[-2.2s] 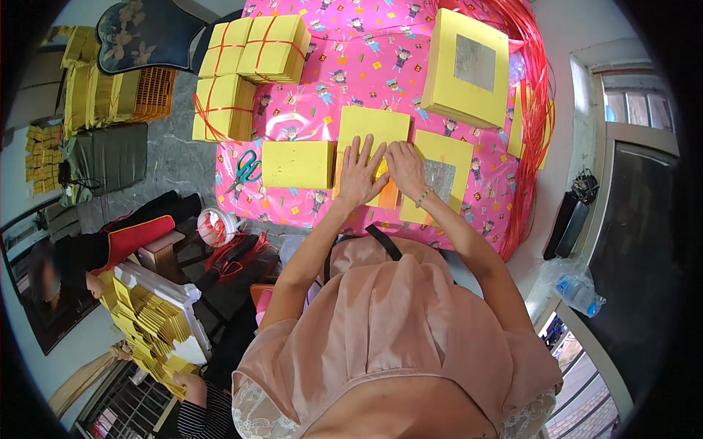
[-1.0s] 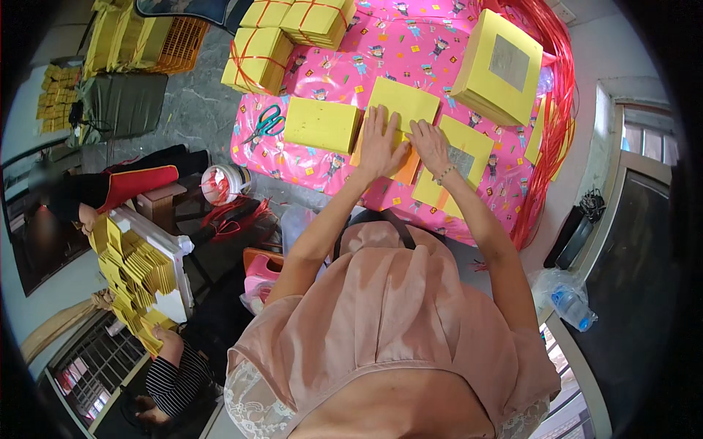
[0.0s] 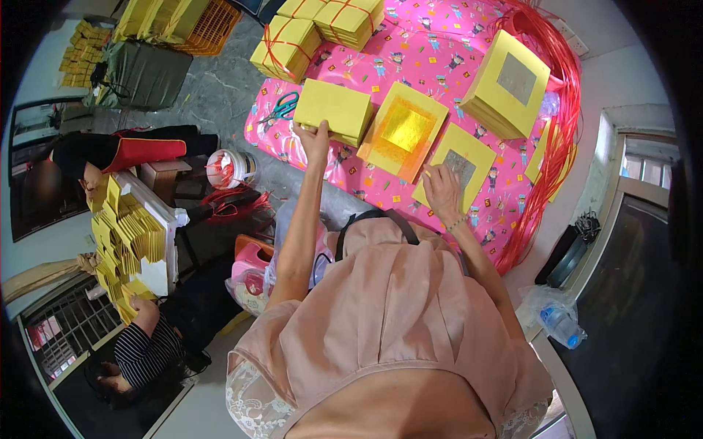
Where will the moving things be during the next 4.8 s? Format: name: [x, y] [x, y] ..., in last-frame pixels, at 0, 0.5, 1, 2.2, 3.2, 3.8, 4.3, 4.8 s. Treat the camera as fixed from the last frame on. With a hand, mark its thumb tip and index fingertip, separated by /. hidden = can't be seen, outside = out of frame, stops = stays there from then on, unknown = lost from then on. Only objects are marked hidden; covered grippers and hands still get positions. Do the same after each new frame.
yellow joss paper with gold foil: [405, 131] [405, 131] [405, 131] [407, 129] [407, 123] [410, 113] stops
left hand: [325, 121]/[300, 114] [323, 126]/[296, 120] [328, 128]/[304, 110] [382, 164]/[384, 145] [386, 155]/[391, 148] [410, 151]/[421, 124] stops
right hand: [425, 176]/[427, 167] [417, 183]/[417, 173] [406, 184]/[409, 171] [409, 170]/[412, 174] [414, 160]/[418, 156] [432, 113]/[438, 107] [421, 107]/[427, 98] [420, 109]/[424, 100]

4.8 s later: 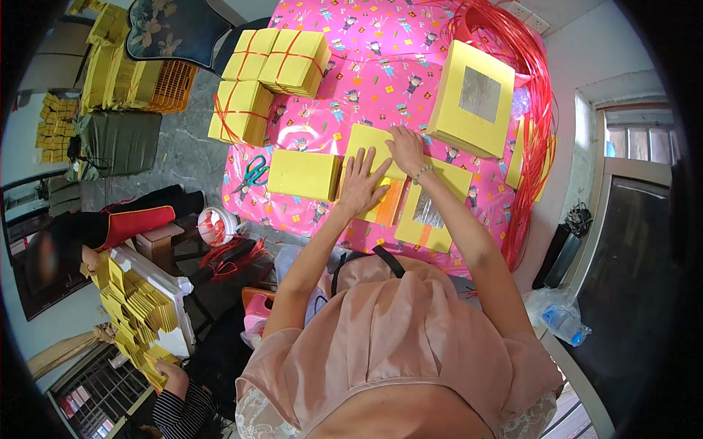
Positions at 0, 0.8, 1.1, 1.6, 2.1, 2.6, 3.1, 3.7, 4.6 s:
yellow joss paper with gold foil: [378, 149] [380, 149] [380, 149] [381, 150] [378, 150] [309, 166] [301, 175] stops
left hand: [388, 187]/[390, 159] [390, 190]/[388, 159] [388, 191]/[375, 156] [388, 188]/[375, 154] [379, 158]/[358, 155] [305, 178]/[283, 174] [299, 182]/[275, 182] [310, 183]/[285, 169] [309, 180]/[293, 164]
right hand: [387, 143]/[390, 132] [387, 174]/[390, 169] [388, 176]/[392, 170] [390, 181]/[391, 163] [394, 177]/[393, 166] [344, 170]/[349, 162] [331, 176]/[338, 173] [332, 179]/[338, 175] [386, 224]/[386, 210]

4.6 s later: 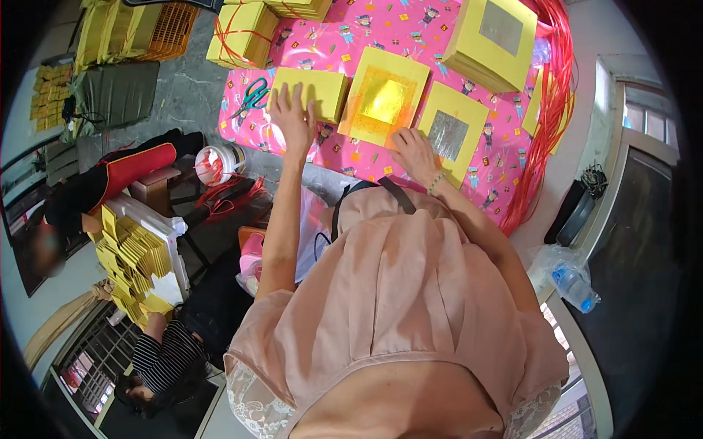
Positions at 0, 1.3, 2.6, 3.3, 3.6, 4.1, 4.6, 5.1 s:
yellow joss paper with gold foil: [386, 99] [387, 98] [389, 74] stops
left hand: [314, 102]/[297, 84] [366, 138]/[367, 133] unknown
right hand: [394, 154]/[395, 138] [392, 150]/[396, 136] [392, 70]/[399, 55] [393, 71]/[399, 57] [394, 73]/[399, 58] [408, 100]/[419, 93] [408, 102]/[421, 104] [407, 102]/[419, 104]

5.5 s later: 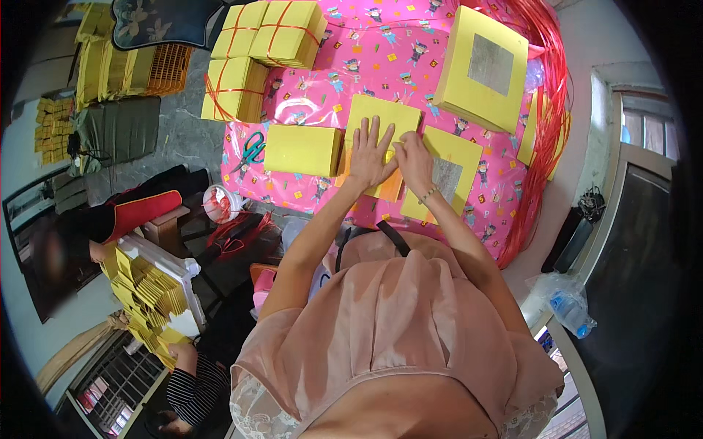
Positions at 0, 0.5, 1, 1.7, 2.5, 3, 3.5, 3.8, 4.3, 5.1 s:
yellow joss paper with gold foil: [383, 121] [384, 118] [381, 122] [341, 126] [300, 152] stops
yellow joss paper with gold foil: hidden hidden hidden [357, 175] [357, 175] [357, 175] [357, 175] [357, 175] [373, 165] [375, 163]
left hand: [399, 158]/[392, 124] [395, 160]/[386, 122] [387, 152]/[378, 123] [342, 138]/[316, 133] [300, 160]/[270, 158] [308, 161]/[279, 148] unknown
right hand: [396, 145]/[407, 140] [392, 148]/[399, 147] [392, 149]/[396, 130] [382, 132]/[397, 109] [332, 156]/[341, 145] [332, 157]/[342, 147] [386, 190]/[388, 174] [391, 197]/[392, 181] [389, 185]/[393, 183] [389, 181]/[396, 183]

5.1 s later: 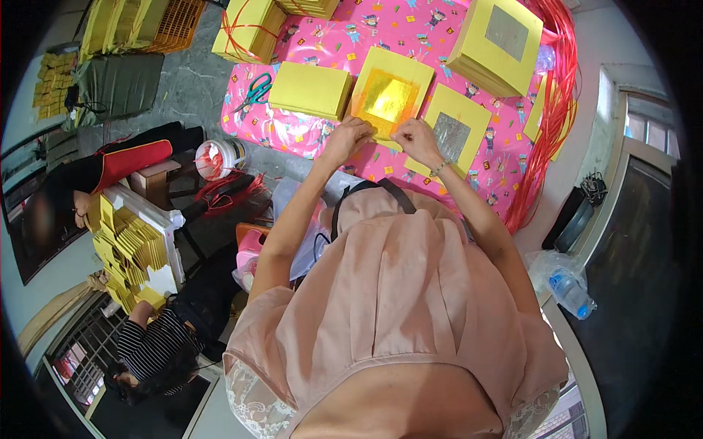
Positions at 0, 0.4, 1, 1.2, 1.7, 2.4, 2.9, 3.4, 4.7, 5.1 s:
yellow joss paper with gold foil: [390, 95] [388, 95] [392, 93] [393, 85] [396, 66] [396, 66] [403, 60] [402, 64] [395, 69] [393, 69]
left hand: [369, 140]/[371, 132] [369, 141]/[370, 132] [372, 136]/[375, 129] [373, 132]/[377, 121] [398, 117]/[404, 85] unknown
right hand: [394, 136]/[401, 140] [393, 138]/[400, 140] [391, 140]/[397, 135] [398, 126]/[403, 123] [418, 72]/[424, 65] [402, 72]/[409, 62] [404, 99]/[410, 96] [403, 101]/[410, 97] [400, 105]/[407, 99] [408, 100]/[412, 97]

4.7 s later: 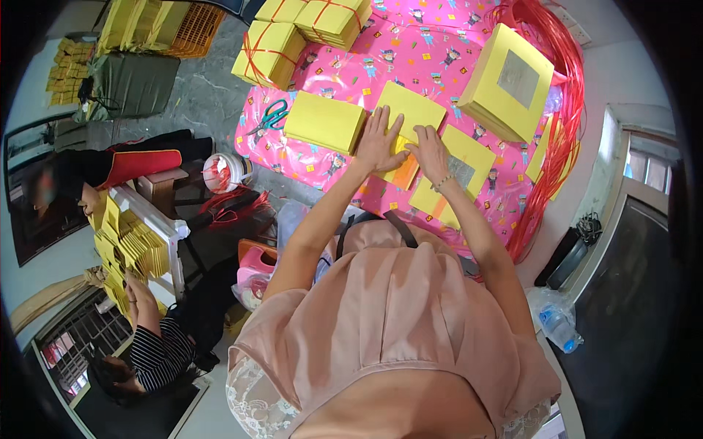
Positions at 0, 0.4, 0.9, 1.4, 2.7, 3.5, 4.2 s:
yellow joss paper with gold foil: [411, 111] [410, 111] [389, 103] [324, 120] stops
yellow joss paper with gold foil: hidden hidden [388, 157] [388, 157] [388, 157] [406, 152] [405, 147]
left hand: [409, 152]/[402, 114] [413, 136]/[393, 117] [383, 116]/[350, 101] [320, 128]/[290, 118] [318, 133]/[304, 112] [376, 174]/[382, 159] [379, 171]/[383, 163]
right hand: [411, 142]/[418, 136] [419, 138]/[423, 135] [423, 119]/[432, 109] [354, 125]/[361, 129] [398, 185]/[401, 169] [398, 171]/[405, 172] [399, 172]/[406, 171]

